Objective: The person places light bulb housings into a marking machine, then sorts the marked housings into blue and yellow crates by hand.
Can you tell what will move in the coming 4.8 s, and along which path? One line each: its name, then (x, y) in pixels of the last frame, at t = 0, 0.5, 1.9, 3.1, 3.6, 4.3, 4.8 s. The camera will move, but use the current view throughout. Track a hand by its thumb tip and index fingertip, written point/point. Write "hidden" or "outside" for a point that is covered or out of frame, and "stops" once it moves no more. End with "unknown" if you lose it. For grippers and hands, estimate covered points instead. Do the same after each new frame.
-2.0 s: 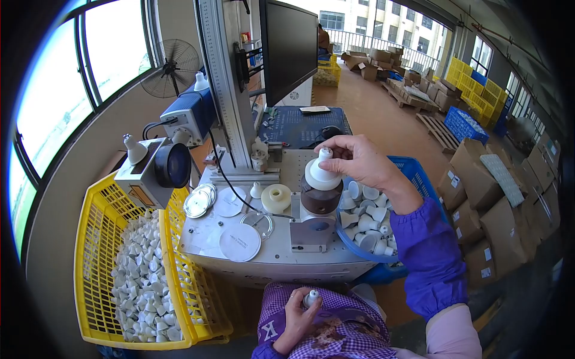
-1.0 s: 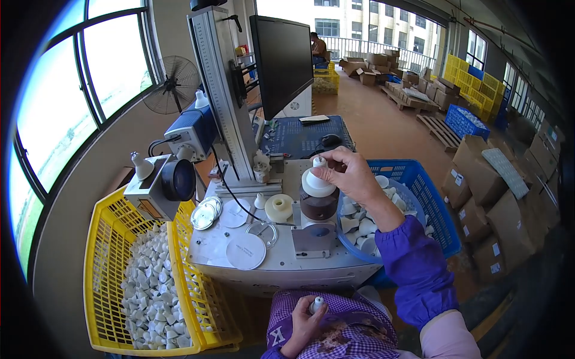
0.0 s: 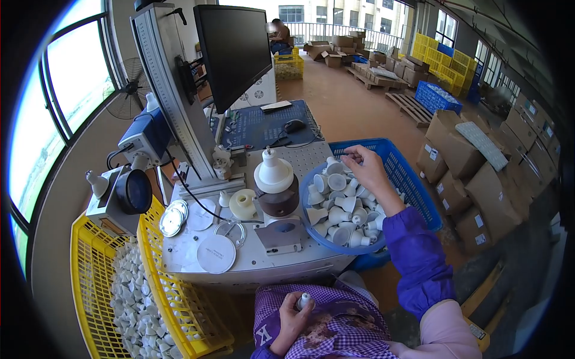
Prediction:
white bulb housing: (304, 302) (299, 304) (251, 267) (237, 267) (244, 274) (221, 287) (148, 313)
white bulb housing: (271, 166) (271, 166) (271, 166) (259, 253) (266, 259) (239, 273) (154, 304)
white bulb housing: hidden (334, 168) (325, 227) (271, 167) stops
left hand: (311, 300)/(305, 297) (309, 301)/(302, 298) (268, 251)/(261, 243) (259, 253)/(252, 246) (266, 261)/(257, 254) (240, 275)/(230, 269) (150, 301)/(147, 302)
right hand: (342, 158)/(347, 151) (327, 171)/(337, 161) (324, 224)/(320, 218) (263, 164)/(267, 153) (260, 168)/(272, 154) (277, 187)/(294, 158) (299, 267)/(299, 248)

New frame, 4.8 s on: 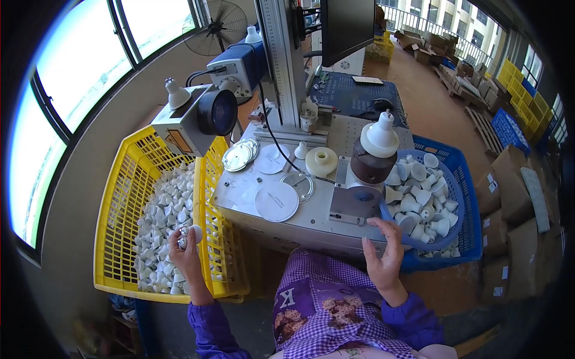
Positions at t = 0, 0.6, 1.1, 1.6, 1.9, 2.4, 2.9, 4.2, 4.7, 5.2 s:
white bulb housing: (302, 151) (302, 151) (302, 151) (302, 151) (302, 151) (302, 151) (302, 151) (338, 234) (325, 228) (325, 227)
thin flat metal blade: hidden hidden hidden hidden hidden (304, 204) (347, 238) (361, 229) (332, 230) (330, 230)
left hand: (190, 229)/(185, 229) (184, 238)/(176, 238) (188, 233)/(183, 230) (287, 165)/(282, 162) (283, 164)/(278, 165) (296, 218)/(297, 220) (286, 158)/(280, 147) (333, 240)/(330, 229) (324, 237)/(319, 229) (327, 235)/(320, 227)
right hand: (368, 239)/(378, 220) (335, 265)/(336, 250) (327, 273)/(327, 259) (324, 278)/(322, 267) (321, 279)/(321, 268) (311, 224)/(310, 218) (338, 238)/(331, 242) (354, 238)/(355, 227) (337, 240)/(337, 226) (335, 243)/(332, 227)

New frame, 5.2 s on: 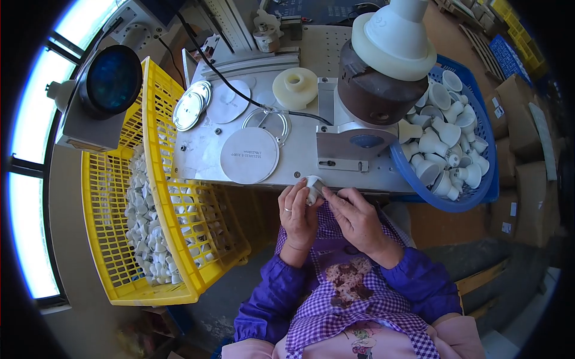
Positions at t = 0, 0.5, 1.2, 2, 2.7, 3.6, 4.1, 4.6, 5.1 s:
white bulb housing: (313, 189) (314, 190) (315, 191) (317, 187) (317, 187) (317, 187) (316, 185) (314, 191) (315, 241)
thin flat metal blade: (322, 188) (316, 178) (318, 183) (327, 186) (322, 178) (317, 176) (326, 184) (335, 179) (367, 206)
left hand: (320, 194)/(306, 186) (322, 196)/(309, 188) (323, 195)/(310, 186) (324, 192)/(309, 183) (323, 193)/(310, 182) (322, 194)/(311, 185) (321, 191)/(309, 181) (315, 196)/(304, 186) (320, 260)/(300, 238)
right hand: (331, 205)/(323, 185) (330, 198)/(319, 177) (336, 204)/(323, 184) (334, 201)/(327, 181) (332, 199)/(325, 178) (335, 196)/(323, 178) (335, 202)/(330, 184) (342, 196)/(339, 177) (366, 221)/(357, 199)

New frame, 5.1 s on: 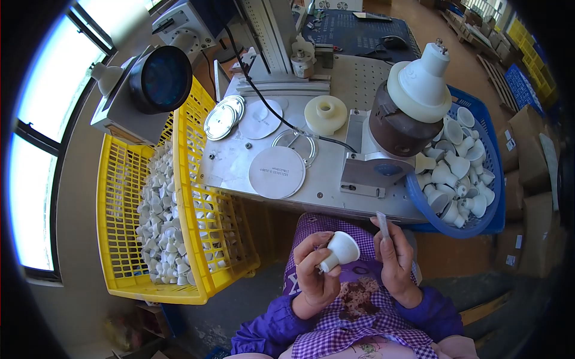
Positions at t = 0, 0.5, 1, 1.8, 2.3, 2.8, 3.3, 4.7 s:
white bulb housing: (340, 250) (322, 226) (319, 211) (328, 207) (331, 205) stops
thin flat metal blade: (383, 226) (368, 219) (350, 215) (330, 197) (341, 206) (336, 192) (344, 205) (338, 199)
left hand: (340, 270)/(324, 249) (316, 237)/(307, 219) (321, 221)/(307, 214) (335, 214)/(322, 209) (332, 208)/(323, 202) (333, 207)/(326, 200) stops
right hand: (382, 239)/(374, 220) (368, 233)/(368, 209) (354, 229)/(354, 206) (339, 212)/(334, 194) (348, 219)/(343, 200) (344, 207)/(340, 190) (351, 216)/(346, 200) (353, 220)/(342, 200)

